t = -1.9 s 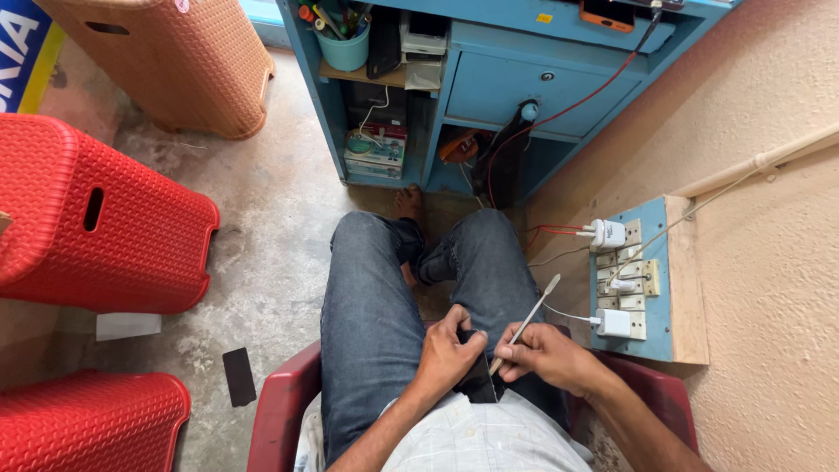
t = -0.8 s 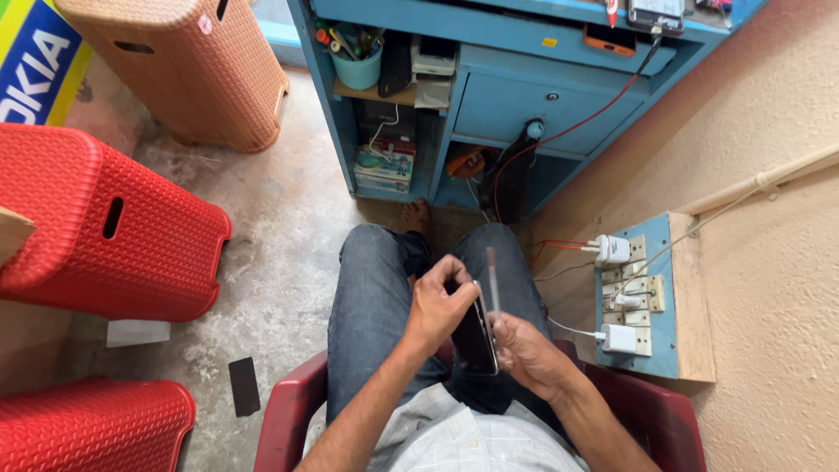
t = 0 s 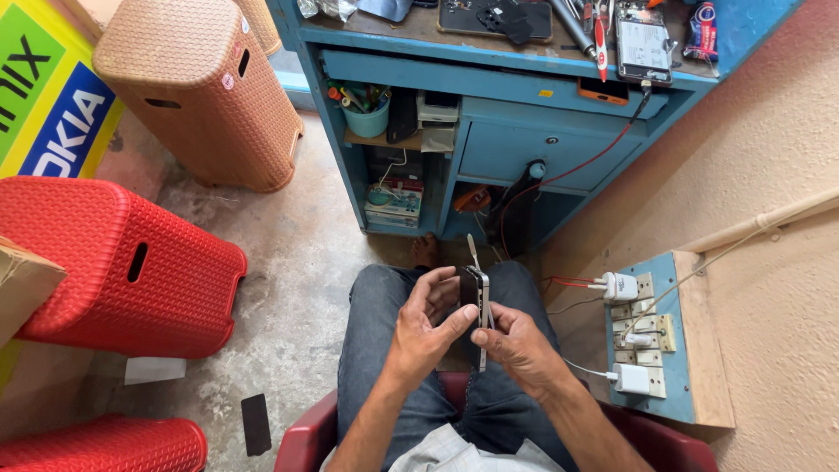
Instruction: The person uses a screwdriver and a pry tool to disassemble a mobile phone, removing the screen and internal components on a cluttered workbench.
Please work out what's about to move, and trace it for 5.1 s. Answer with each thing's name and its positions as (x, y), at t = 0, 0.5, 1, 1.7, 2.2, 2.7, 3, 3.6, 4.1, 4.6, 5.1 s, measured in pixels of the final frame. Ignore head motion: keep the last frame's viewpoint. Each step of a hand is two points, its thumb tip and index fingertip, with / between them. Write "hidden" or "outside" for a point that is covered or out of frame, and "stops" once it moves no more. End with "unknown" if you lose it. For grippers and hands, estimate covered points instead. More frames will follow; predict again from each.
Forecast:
metal pry tool: (478, 267) (481, 256) (487, 252) (490, 253) (500, 283) (567, 342) (583, 339) (574, 372) (568, 384) (561, 397) (593, 374)
silver phone body with battery: (482, 317) (480, 308) (481, 303) (495, 299) (498, 318) (500, 339) (496, 346) (494, 347) (497, 349) (502, 354) (503, 356)
black phone screen assembly with metal backing: (467, 309) (462, 300) (461, 295) (474, 302) (490, 317) (493, 338) (490, 345) (488, 345) (491, 349) (495, 359) (496, 362)
left hand: (473, 310)/(454, 270) (465, 305)/(439, 261) (466, 309)/(439, 254) (490, 324)/(452, 255) (510, 329)/(490, 292) (513, 346)/(487, 314) (508, 356)/(485, 321) (507, 356)/(484, 321) (511, 358)/(486, 326) (518, 369)/(488, 331) (519, 373)/(490, 331)
right hand: (478, 333)/(461, 313) (475, 319)/(462, 299) (478, 323)/(466, 295) (503, 332)/(486, 317) (502, 340)/(491, 335) (556, 342)/(536, 346) (573, 338)/(550, 344) (540, 358)/(541, 347) (528, 354)/(543, 354) (525, 362)/(547, 365) (551, 356)/(557, 358)

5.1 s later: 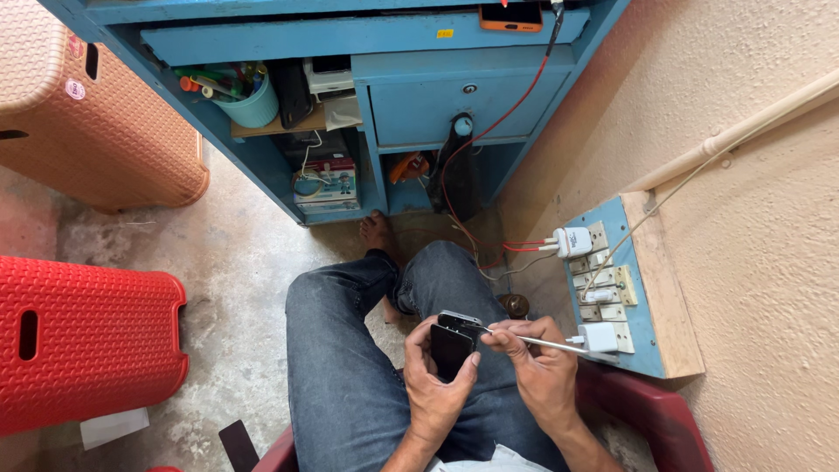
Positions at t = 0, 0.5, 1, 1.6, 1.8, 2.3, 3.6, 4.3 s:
metal pry tool: (547, 344) (558, 325) (515, 303) (500, 319) (488, 330) (475, 336) (474, 316) (481, 310)
silver phone body with battery: (456, 344) (456, 342) (464, 324) (423, 334) (414, 343) (401, 345) (360, 377) (360, 378)
black phone screen assembly with metal backing: (450, 351) (447, 350) (438, 338) (351, 357) (342, 365) (316, 362) (279, 323) (284, 317)
left hand: (476, 357)/(438, 321) (468, 357)/(437, 320) (460, 352)/(432, 299) (375, 386)/(343, 305) (364, 395)/(334, 309) (328, 398)/(307, 308) (279, 333)/(322, 294) (280, 329)/(329, 291)
right hand: (503, 335)/(510, 334) (547, 315)/(532, 301) (488, 312)/(486, 308) (479, 331)/(469, 318) (472, 341)/(461, 324) (460, 350)/(446, 333) (481, 292)/(459, 320) (474, 312)/(461, 319)

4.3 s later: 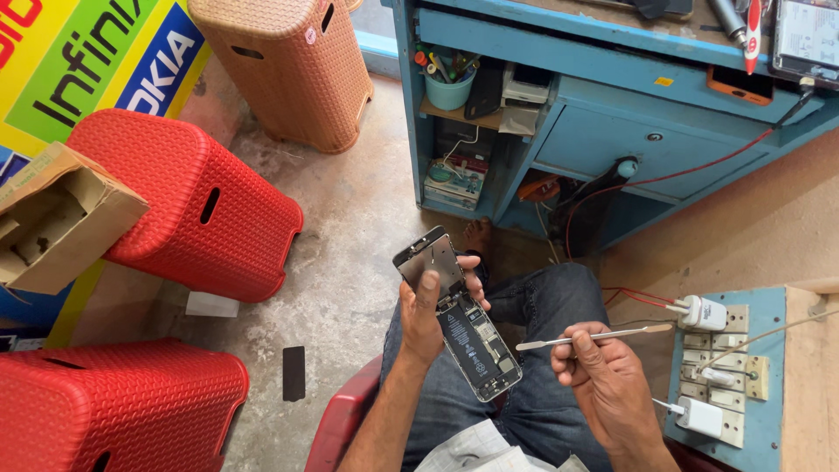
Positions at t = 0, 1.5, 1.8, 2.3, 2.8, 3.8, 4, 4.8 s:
metal pry tool: (594, 337) (591, 341) (591, 343) (574, 348) (572, 341) (577, 330) (572, 320) (569, 319)
silver phone body with battery: (478, 346) (478, 356) (478, 356) (485, 362) (485, 364) (483, 366) stops
black phone screen assembly with metal backing: (430, 265) (435, 264) (436, 263) (449, 268) (452, 271) (458, 276) (453, 276) (445, 268)
left hand: (430, 272)/(471, 259) (420, 267)/(478, 267) (420, 267)/(477, 269) (432, 273)/(485, 274) (437, 278)/(488, 277) (444, 283)/(491, 282) (438, 283)/(492, 285) (428, 271)/(484, 281)
right hand: (587, 336)/(568, 337) (573, 335)/(559, 339) (573, 336)/(560, 341) (533, 338)/(532, 331) (534, 332)/(532, 327) (538, 327)/(531, 325) (542, 318)/(534, 321) (543, 311)/(534, 317)

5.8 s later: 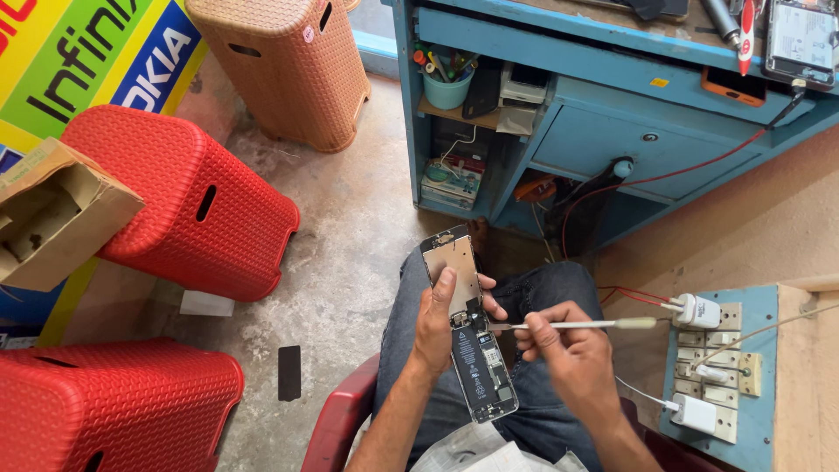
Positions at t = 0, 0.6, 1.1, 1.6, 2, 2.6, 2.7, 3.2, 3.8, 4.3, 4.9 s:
metal pry tool: (572, 325) (572, 329) (567, 331) (553, 314) (578, 297) (486, 309) (499, 300) (516, 283) (576, 309) (577, 334) (566, 344)
left hand: (442, 271)/(487, 283) (438, 268)/(486, 281) (441, 270)/(485, 282) (471, 315)/(493, 281) (474, 313)/(487, 276) (469, 303)/(490, 281) (468, 305)/(489, 282) (472, 312)/(490, 279) (468, 308)/(489, 277) (465, 307)/(488, 277) (460, 304)/(480, 274)
right hand: (535, 318)/(531, 325) (537, 322)/(533, 325) (526, 329)/(525, 329) (537, 309)/(528, 319) (572, 291)/(551, 304) (487, 336)/(489, 327) (490, 329)/(489, 331) (502, 307)/(491, 299) (584, 289)/(551, 313) (536, 333)/(533, 329) (528, 340)/(526, 333)

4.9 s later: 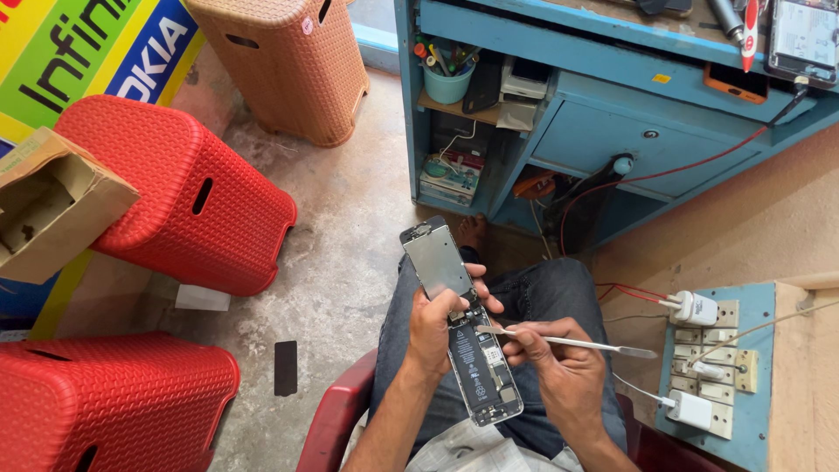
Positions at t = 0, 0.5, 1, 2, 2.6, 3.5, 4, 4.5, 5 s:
metal pry tool: (565, 341) (579, 344) (569, 342) (564, 345) (550, 319) (558, 321) (547, 316) (560, 331) (563, 329)
left hand: (459, 300)/(480, 271) (458, 301)/(481, 270) (469, 307)/(489, 276) (439, 288)/(464, 270) stops
right hand: (527, 337)/(525, 330) (528, 336)/(528, 330) (520, 336)/(520, 333) (518, 332)/(520, 326) (518, 319)/(514, 323) (525, 319)/(518, 322) (526, 309)/(519, 318) (512, 324)/(511, 321) (514, 325)/(511, 326)

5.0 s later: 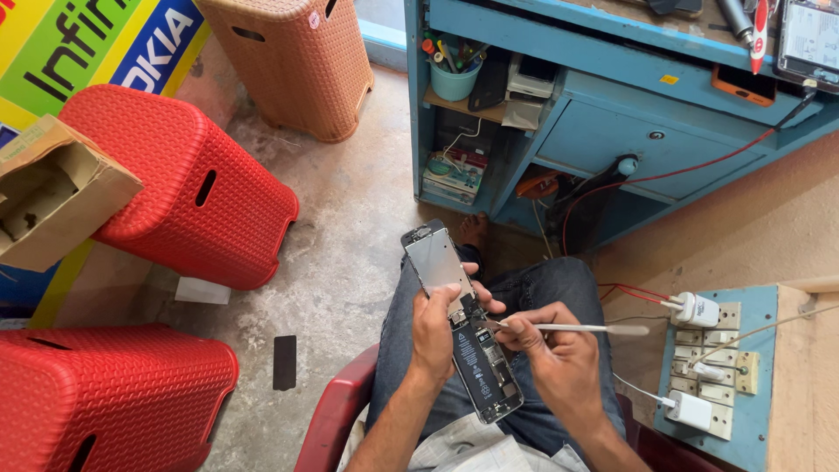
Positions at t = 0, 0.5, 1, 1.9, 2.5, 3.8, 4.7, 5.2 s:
metal pry tool: (568, 328) (561, 319) (571, 331) (550, 399) (584, 375) (545, 338) (610, 326) (636, 328)
silver phone body with battery: (484, 368) (483, 367) (483, 373) (478, 383) (480, 382) (503, 374) (562, 353) (588, 349)
black phone screen assembly with metal backing: (435, 265) (440, 267) (435, 266) (442, 271) (440, 270) (408, 269) (448, 260) (475, 246)
left hand: (450, 286)/(472, 267) (455, 291)/(476, 270) (447, 287)/(474, 269) (449, 292)/(480, 278) (446, 288)/(479, 273) (425, 283)/(443, 261) (449, 266)/(460, 250) (475, 254)/(492, 252)
right hand: (518, 322)/(515, 323) (526, 316)/(523, 323) (529, 331)/(524, 329) (506, 373)/(503, 363) (560, 368)/(566, 352) (526, 359)/(519, 369) (586, 345)/(579, 349) (612, 344)/(602, 344)

